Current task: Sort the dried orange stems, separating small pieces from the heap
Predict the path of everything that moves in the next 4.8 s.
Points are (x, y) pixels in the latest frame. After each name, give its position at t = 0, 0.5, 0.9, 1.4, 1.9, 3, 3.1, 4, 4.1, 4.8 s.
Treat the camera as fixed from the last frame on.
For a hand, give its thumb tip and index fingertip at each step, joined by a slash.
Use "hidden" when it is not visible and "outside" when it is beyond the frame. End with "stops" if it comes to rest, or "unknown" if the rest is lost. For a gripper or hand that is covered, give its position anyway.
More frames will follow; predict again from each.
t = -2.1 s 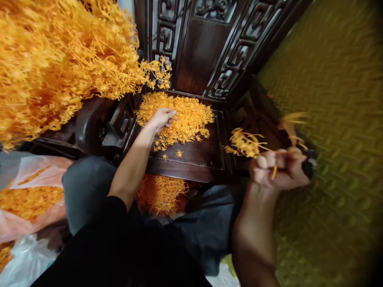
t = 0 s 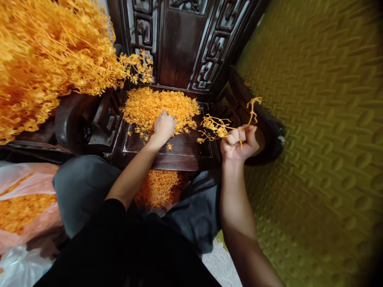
thin branching orange stem: (226, 128) (229, 126) (223, 131) (218, 128) (219, 126) (228, 130) (228, 130) (223, 129) (221, 128) (216, 135)
right hand: (254, 122)/(250, 128) (258, 125)/(256, 130) (254, 126)/(249, 131) (246, 123)/(240, 128) (248, 122)/(243, 127) (254, 125)/(250, 129) (252, 124)/(248, 129) (247, 123)/(244, 127) (242, 122)/(240, 126) (236, 127)/(234, 134)

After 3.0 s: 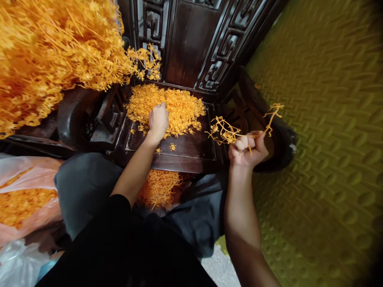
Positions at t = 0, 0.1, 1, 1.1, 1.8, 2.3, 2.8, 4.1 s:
thin branching orange stem: (236, 134) (236, 134) (231, 133) (230, 132) (225, 139) (230, 136) (236, 142) hidden
right hand: (265, 131)/(261, 135) (263, 130)/(259, 134) (258, 128)/(255, 132) (253, 127)/(251, 131) (248, 132)/(244, 139) (256, 131)/(261, 133) (264, 137)/(270, 137) (94, 114)/(91, 88)

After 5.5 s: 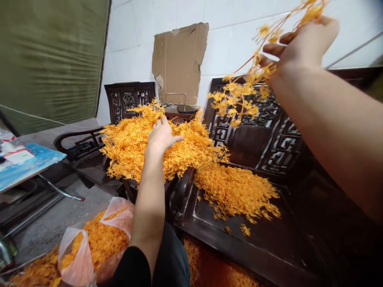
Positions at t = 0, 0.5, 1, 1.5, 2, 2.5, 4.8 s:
orange sprig with flower clusters: (254, 76) (295, 157) (234, 208) (253, 208) (244, 216) (248, 229) (237, 263)
left hand: (182, 137)/(166, 116) (283, 165)/(272, 156) (244, 191)/(242, 200) (239, 210)/(233, 205) (241, 216)/(234, 225) (254, 220)/(248, 227) (265, 222)/(266, 262)
right hand: (289, 18)/(272, 26) (325, 132)/(327, 132) (280, 190)/(278, 188) (280, 202)/(274, 199) (256, 210)/(255, 205) (267, 220)/(254, 205) outside

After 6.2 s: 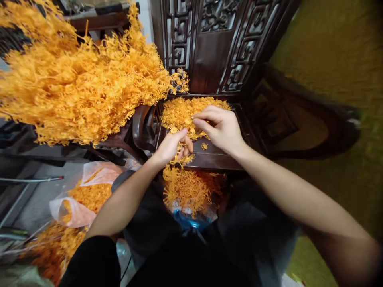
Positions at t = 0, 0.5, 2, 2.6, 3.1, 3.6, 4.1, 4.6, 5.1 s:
orange sprig with flower clusters: (181, 150) (193, 135) (196, 141) (191, 151) (194, 152) (204, 139) (201, 143) (204, 140) (209, 146)
left hand: (189, 127)/(190, 152) (198, 115)/(194, 135) (203, 119)/(205, 139) (204, 132)/(197, 149) (206, 127)/(204, 146) (208, 119)/(212, 113) (204, 123)/(204, 123) (201, 113)/(205, 110) (213, 115)/(215, 114)
right hand: (195, 121)/(190, 116) (221, 100)/(219, 102) (219, 111)/(205, 125) (223, 113)/(218, 114) (256, 90)/(253, 97) (201, 126)/(199, 126) (201, 129)/(196, 128) (200, 137)/(196, 134) (204, 132)/(195, 139)

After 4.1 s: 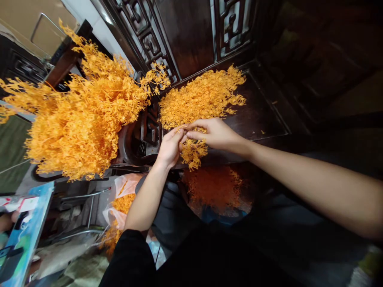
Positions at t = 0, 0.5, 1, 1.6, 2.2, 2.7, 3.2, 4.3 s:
orange sprig with flower clusters: (192, 149) (193, 146) (194, 159) (180, 152) (192, 144) (189, 150) (188, 150) (195, 142)
left hand: (186, 127)/(190, 123) (175, 121)/(182, 112) (178, 127)/(190, 117) (181, 126)/(176, 127) (185, 115)/(185, 120) (199, 136)/(191, 144) (195, 140)/(191, 144) (193, 122)/(191, 127)
right hand: (186, 134)/(183, 132) (189, 142)/(186, 138) (184, 143)/(181, 148) (220, 91)/(223, 94) (191, 127)/(196, 129) (220, 89)/(219, 91) (223, 85)/(220, 92) (189, 137)/(200, 140)

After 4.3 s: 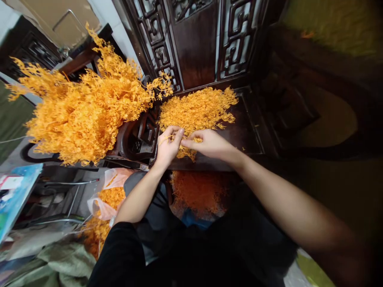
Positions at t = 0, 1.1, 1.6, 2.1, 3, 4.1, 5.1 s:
orange sprig with flower clusters: (184, 147) (185, 145) (184, 144) (175, 148) (173, 149) (181, 139) (177, 140)
left hand: (185, 130)/(183, 134) (185, 126)/(181, 125) (191, 147)/(185, 143) (169, 145)/(174, 142) (168, 143)/(165, 143) (181, 128)/(181, 123) (170, 117)/(169, 117)
right hand: (179, 142)/(188, 146) (182, 135)/(183, 133) (186, 135)/(183, 133) (180, 134)/(179, 138) (200, 183)/(201, 182) (181, 136)/(181, 130) (175, 153)/(171, 144)

